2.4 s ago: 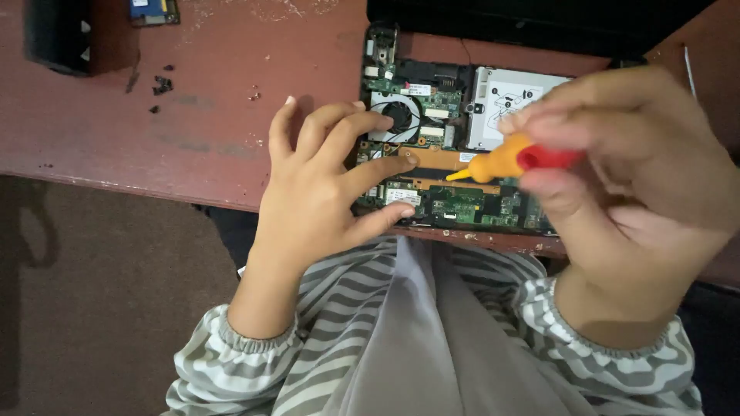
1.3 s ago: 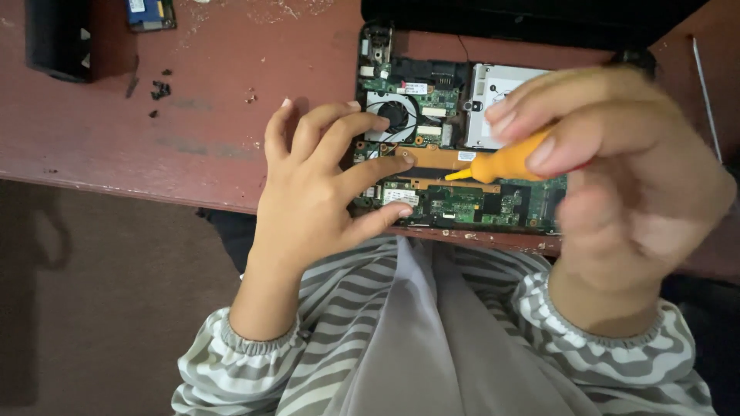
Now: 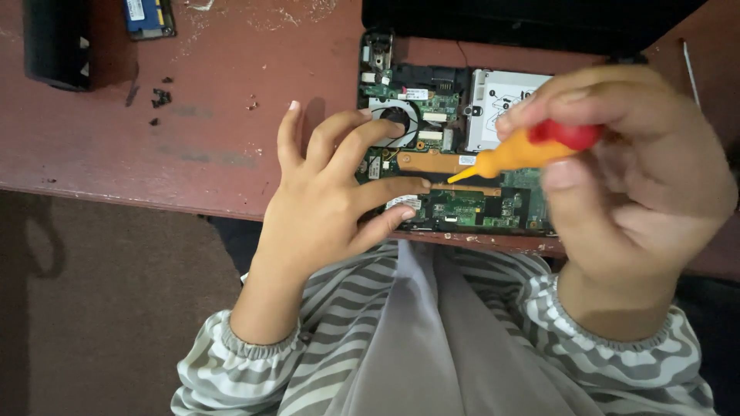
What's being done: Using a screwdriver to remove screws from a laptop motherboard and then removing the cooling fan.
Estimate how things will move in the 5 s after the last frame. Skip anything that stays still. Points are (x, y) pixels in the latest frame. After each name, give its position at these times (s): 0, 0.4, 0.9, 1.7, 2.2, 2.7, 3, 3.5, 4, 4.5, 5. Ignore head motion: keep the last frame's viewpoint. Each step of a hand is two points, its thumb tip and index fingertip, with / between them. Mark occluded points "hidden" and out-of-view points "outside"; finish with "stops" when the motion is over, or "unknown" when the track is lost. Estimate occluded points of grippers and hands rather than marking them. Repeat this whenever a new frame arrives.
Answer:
orange screwdriver with red cap: (518, 151) (512, 157) (511, 153) (591, 158) (616, 154) (626, 156) (625, 146) (547, 116) (546, 114) (503, 106) (499, 96)
left hand: (414, 206)/(421, 185) (414, 205)/(421, 183) (416, 202)/(420, 186) (423, 208)/(410, 165) (257, 98)/(255, 100) (237, 102)/(245, 87) (250, 102)/(249, 80) (414, 189)/(400, 157) (411, 186)/(402, 162) (414, 189)/(398, 167) (414, 190)/(399, 168)
right hand: (558, 150)/(563, 110) (532, 152)/(549, 124) (527, 158)/(555, 129) (671, 156)/(678, 118) (700, 137)/(705, 114) (710, 150)/(722, 126) (708, 141)/(722, 118) (583, 109)/(631, 59) (584, 107)/(632, 59) (447, 114)/(542, 40) (519, 84)/(529, 54)

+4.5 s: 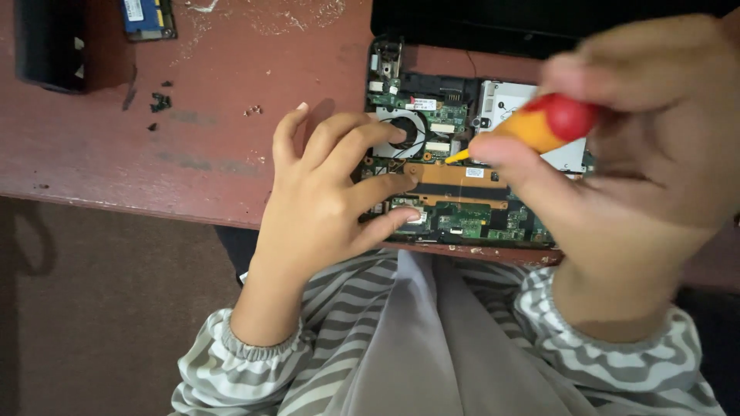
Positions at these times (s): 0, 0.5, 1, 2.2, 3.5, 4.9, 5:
orange screwdriver with red cap: (523, 131) (520, 123) (517, 116) (525, 120) (526, 120) (560, 130) (585, 129)
left hand: (424, 205)/(407, 181) (424, 207)/(408, 183) (424, 197)/(420, 186) (433, 234)/(423, 184) (431, 233)/(421, 184) (399, 186)/(392, 187) (358, 157)/(345, 151)
right hand: (463, 134)/(568, 68) (544, 114)/(553, 80) (544, 130)/(541, 98) (550, 111)/(569, 62) (550, 129)/(592, 77) (639, 135)/(689, 81) (679, 139)/(698, 80)

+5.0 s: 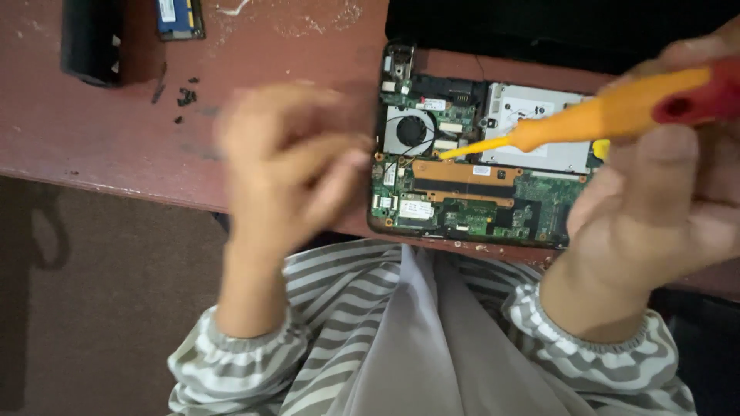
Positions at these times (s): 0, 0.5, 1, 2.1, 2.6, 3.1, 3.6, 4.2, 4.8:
orange screwdriver with red cap: (584, 121) (658, 143) (560, 127) (485, 140) (481, 107) (489, 115) (486, 109) (499, 112) (500, 98)
left hand: (369, 147)/(356, 143) (260, 100)/(265, 95) (406, 179)/(404, 141) (420, 185)/(396, 162) (421, 184)/(397, 159) (420, 184)/(398, 159) (420, 187)/(397, 161) (425, 183)/(398, 157) (425, 186)/(398, 177)
right hand: (671, 128)/(690, 75) outside (612, 132)/(656, 66) (455, 156)/(541, 96) (484, 123)/(511, 56) (502, 126)/(529, 93) (522, 115)/(557, 60) (555, 102)/(544, 80) (555, 92)/(560, 51)

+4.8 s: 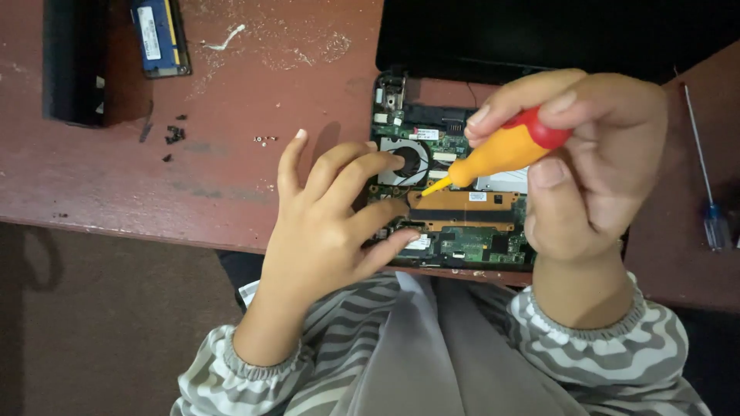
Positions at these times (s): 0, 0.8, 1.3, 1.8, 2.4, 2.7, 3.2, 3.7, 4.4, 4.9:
orange screwdriver with red cap: (495, 154) (482, 191) (497, 190) (501, 180) (504, 189) (506, 192) (506, 199) (517, 215) (680, 203) outside
copper heatsink plate with black stripe: (461, 210) (461, 210) (461, 210) (461, 210) (461, 210) (461, 210) (461, 210) (461, 210) (455, 213) (448, 180)
left hand: (422, 224)/(395, 213) (425, 225)/(417, 208) (424, 223)/(412, 210) (425, 221)/(413, 213) (424, 224)/(409, 208) (425, 223)/(412, 205) (429, 220)/(409, 199) (424, 227)/(413, 191) (436, 229)/(423, 199) (426, 186)/(411, 193)
right hand: (549, 149)/(554, 112) (512, 201)/(518, 187) (529, 215)/(540, 191) (538, 190)/(551, 165) (549, 201)/(571, 169) (508, 226)/(566, 186) (516, 242)/(553, 204) (532, 236)/(546, 227) outside outside

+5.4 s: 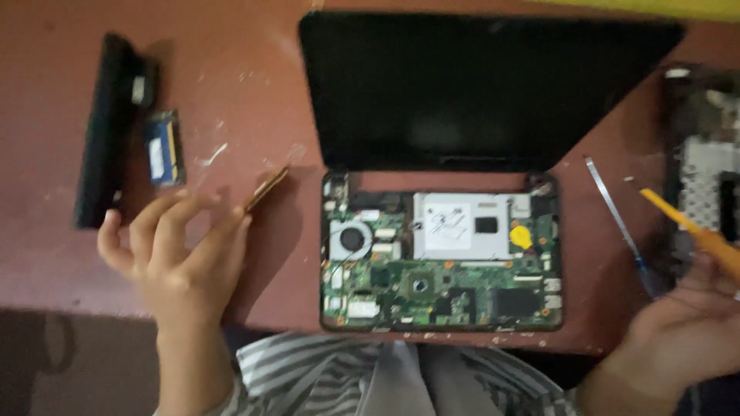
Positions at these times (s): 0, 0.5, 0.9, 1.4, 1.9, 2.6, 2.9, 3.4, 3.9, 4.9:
orange screwdriver with red cap: (711, 242) (691, 249) (688, 250) (653, 254) (508, 301) (325, 306) (323, 303) (327, 308) (535, 282) (590, 258)
copper heatsink plate with black stripe: (261, 193) (264, 219) (264, 219) (264, 219) (264, 219) (264, 219) (264, 219) (263, 232) (265, 225) (201, 255)
left hand: (234, 200)/(236, 216) (367, 315)/(343, 243) (419, 339)/(397, 243) (426, 347)/(389, 243) (382, 327)/(386, 318) (241, 303)/(232, 301) (229, 289)/(226, 289) (238, 291)/(233, 291) (250, 269)/(228, 221) (187, 282)/(183, 305)
right hand: outside (727, 268)/outside (733, 272)/outside (722, 293)/(733, 275) (565, 318)/(567, 295) (352, 320)/(367, 301) (352, 315)/(367, 298) (355, 320)/(369, 305) (595, 319)/(596, 294) (587, 259)/(600, 266)

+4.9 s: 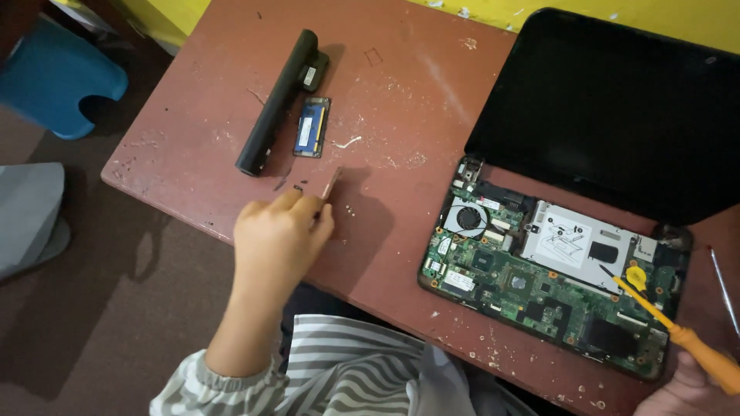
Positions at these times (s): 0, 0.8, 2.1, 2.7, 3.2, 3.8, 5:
orange screwdriver with red cap: (694, 344) (691, 347) (690, 340) (692, 341) (687, 343) (711, 354) (706, 348)
copper heatsink plate with black stripe: (327, 193) (382, 158) (341, 183) (341, 193) (340, 192) (336, 201) (336, 201)
small wireless card with white label: (459, 281) (459, 281) (459, 281) (459, 281) (459, 281) (459, 281) (344, 186)
left hand: (322, 205)/(313, 221) (387, 186)/(365, 174) (326, 224)/(339, 212) (354, 248)/(356, 210) (370, 272)/(364, 204) (468, 284)/(469, 259) (335, 171)/(345, 180)
right hand: (690, 345)/(704, 357) (697, 363)/outside (720, 368)/(723, 354) (699, 350)/(714, 357) outside outside outside

